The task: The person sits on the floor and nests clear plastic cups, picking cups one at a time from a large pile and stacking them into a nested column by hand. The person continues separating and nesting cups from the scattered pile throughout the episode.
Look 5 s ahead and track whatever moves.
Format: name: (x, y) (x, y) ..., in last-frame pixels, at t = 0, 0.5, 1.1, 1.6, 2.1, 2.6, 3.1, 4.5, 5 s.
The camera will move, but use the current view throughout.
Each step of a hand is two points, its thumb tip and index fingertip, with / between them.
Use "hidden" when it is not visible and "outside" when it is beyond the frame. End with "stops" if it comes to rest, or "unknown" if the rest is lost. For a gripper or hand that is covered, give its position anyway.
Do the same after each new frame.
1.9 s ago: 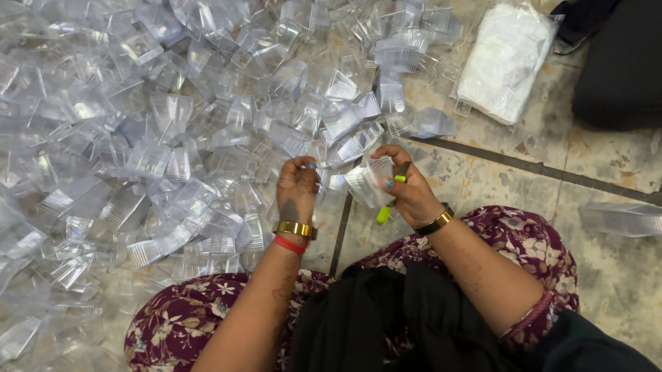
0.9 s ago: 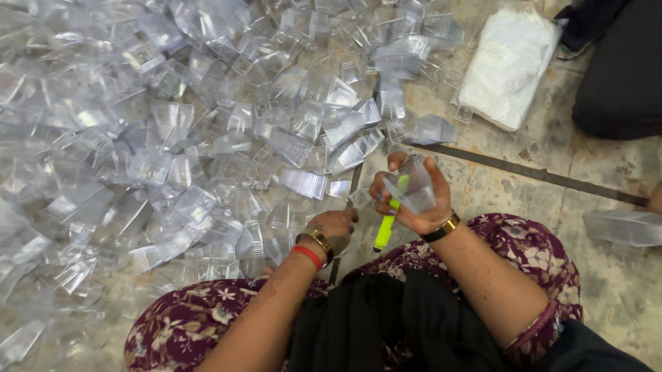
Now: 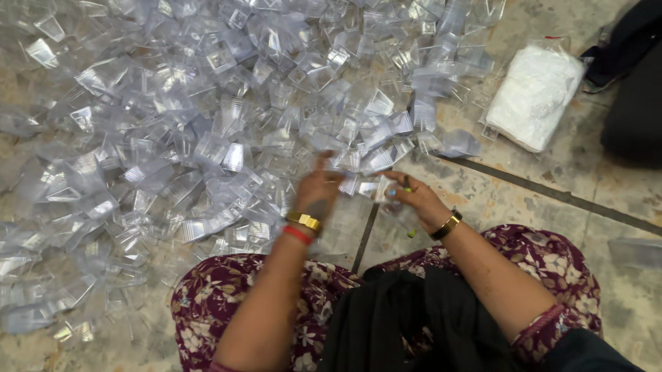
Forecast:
tall stack of clear plastic cups: (394, 198) (392, 189) (395, 189) (385, 208) (398, 195) (405, 191) (420, 174) (388, 197) (407, 186)
neon green handled knife: (409, 207) (413, 209) (412, 212) (410, 214) (401, 237) (397, 231) (411, 221) (408, 197) (397, 232)
left hand: (340, 180)/(331, 163) (311, 178)/(307, 163) (347, 201)/(335, 193) (340, 184)/(345, 176) (358, 180)/(349, 149) (335, 190)/(341, 176) (323, 149)/(325, 143) (329, 163)/(335, 158) (329, 185)/(321, 184)
right hand: (390, 189)/(381, 170) (394, 186)/(387, 165) (393, 192)/(389, 166) (382, 208)/(372, 186) (400, 188)/(390, 169) (420, 169)/(406, 155) (437, 154)/(415, 148) (392, 195)/(385, 173) (426, 177)/(406, 164)

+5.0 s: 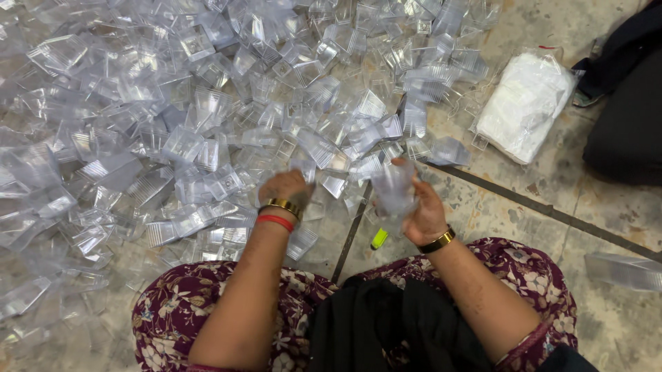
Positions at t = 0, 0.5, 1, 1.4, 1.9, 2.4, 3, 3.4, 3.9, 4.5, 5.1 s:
tall stack of clear plastic cups: (393, 189) (377, 227) (378, 227) (389, 212) (377, 218) (374, 214) (376, 212) (377, 213) (392, 214) (384, 220) (386, 210)
neon green handled knife: (381, 237) (384, 221) (387, 207) (380, 248) (390, 207) (392, 208) (394, 205) (392, 207) (379, 248) hidden hidden
left hand: (313, 182)/(304, 180) (355, 190)/(364, 184) (364, 199)/(370, 196) (317, 180)/(301, 170) (357, 201)/(356, 194) (350, 190)/(354, 190) (334, 176)/(335, 175) (351, 194)/(353, 191) (312, 156)/(317, 156) (357, 179)/(360, 174) (335, 194)/(342, 181)
right hand: (413, 181)/(393, 167) (368, 208)/(365, 186) (371, 205)/(364, 193) (417, 169)/(390, 185) (369, 211)/(364, 183) (369, 216)/(362, 188) (372, 209)/(367, 181) (369, 213)/(365, 183) (416, 173)/(394, 177) (386, 191)/(375, 187) (394, 180)/(384, 177)

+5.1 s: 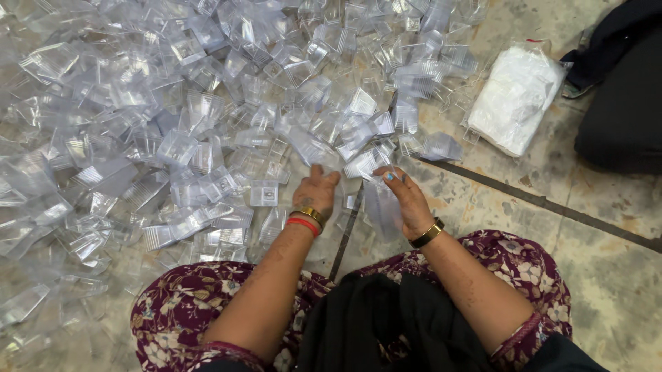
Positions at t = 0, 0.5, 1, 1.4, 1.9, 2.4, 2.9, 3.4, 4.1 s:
tall stack of clear plastic cups: (381, 207) (377, 208) (379, 209) (376, 203) (373, 223) (392, 199) (379, 192) (378, 192) (363, 179)
neon green handled knife: hidden (394, 195) (395, 198) (389, 202) (381, 206) (378, 224) (374, 243) (382, 230) (383, 217)
left hand: (331, 192)/(337, 180) (346, 180)/(342, 175) (352, 192)/(354, 184) (325, 157)/(325, 143) (369, 194)/(375, 180) (398, 244)/(390, 168) (378, 219)/(369, 159) (372, 216)/(371, 160) (370, 208)/(348, 146)
right hand: (388, 177)/(378, 174) (375, 191)/(374, 180) (375, 197)/(370, 182) (379, 194)/(372, 180) (367, 210)/(365, 188) (418, 166)/(387, 160) (405, 174)/(388, 160) (404, 174)/(391, 160) (411, 168)/(386, 153)

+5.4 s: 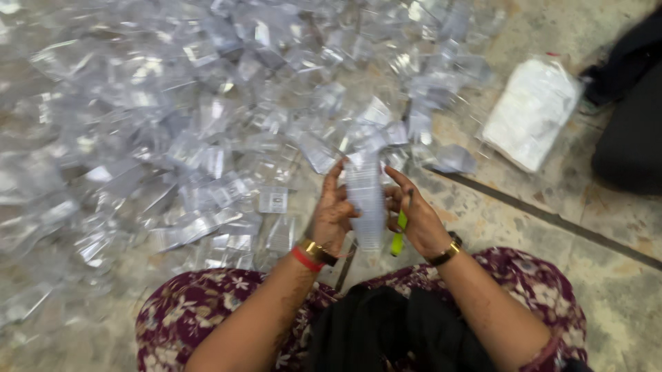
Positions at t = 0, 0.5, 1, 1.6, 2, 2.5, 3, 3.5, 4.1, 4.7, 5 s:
tall stack of clear plastic cups: (366, 202) (386, 200) (399, 177) (572, 215) (586, 237) (578, 241) stops
neon green handled knife: (399, 229) (415, 228) (431, 208) (567, 171) (562, 191) (453, 212) (388, 185) (394, 218) (391, 224) (389, 223) (390, 230)
short stack of clear plastic cups: hidden hidden hidden hidden hidden hidden (358, 188) (369, 197) (380, 187) (377, 183) (372, 193)
left hand: (355, 212)/(346, 162) (401, 193)/(376, 148) (400, 156)/(375, 125) (192, 135)/(152, 122) (248, 164)/(224, 161) (322, 173)/(297, 155) (337, 189)/(329, 178) (354, 196)/(359, 191) (312, 166)/(316, 160) (307, 161)/(312, 155) (305, 162)/(313, 159)
right hand: (406, 194)/(392, 175) (408, 186)/(408, 152) (426, 168)/(427, 128) (525, 194)/(525, 182) (494, 193)/(502, 181) (385, 218)/(375, 202) (363, 188)/(366, 171) (364, 209)/(360, 178) (395, 184)/(377, 173) (396, 177)/(380, 165) (383, 184)/(378, 172)

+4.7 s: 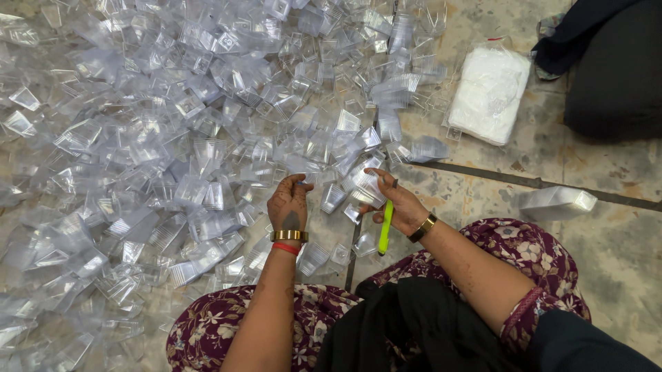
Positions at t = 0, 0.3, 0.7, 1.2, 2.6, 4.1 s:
neon green handled knife: (386, 224) (388, 230) (397, 239) (399, 236) (371, 216) (375, 208)
short stack of clear plastic cups: (366, 189) (364, 199) (362, 211) (360, 208) (363, 178) (358, 214)
left hand: (299, 183)/(303, 176) (298, 184)/(305, 180) (351, 209)/(346, 205) (358, 219)/(354, 214) (331, 208)/(339, 204) (352, 222)/(359, 223)
right hand: (382, 179)/(367, 172) (372, 189)/(366, 179) (361, 204)/(355, 199) (359, 205)/(357, 194) (376, 194)/(377, 174) (362, 194)/(350, 192)

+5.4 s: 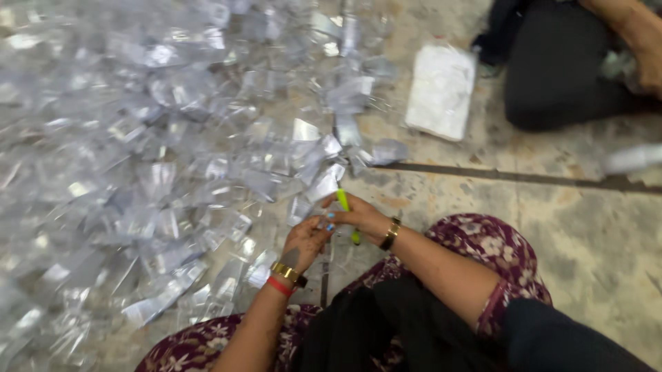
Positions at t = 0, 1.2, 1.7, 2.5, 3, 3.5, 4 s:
neon green handled knife: (348, 214) (364, 192) (355, 192) (342, 212) (352, 199) (369, 244) (372, 180)
short stack of clear plastic cups: (333, 222) (348, 194) (345, 200) (321, 200) (337, 216) (353, 220) (335, 203)
left hand: (330, 229)/(332, 224) (304, 215)/(306, 188) (299, 197)/(295, 198) (308, 197)/(308, 196) (319, 210)/(322, 204) (354, 239)/(335, 206) (340, 222)/(334, 211)
right hand: (331, 215)/(325, 205) (346, 193)/(342, 178) (341, 202)/(336, 184) (328, 224)/(334, 195) (336, 207)/(335, 188) (351, 189)/(335, 199) (364, 185)/(359, 176)

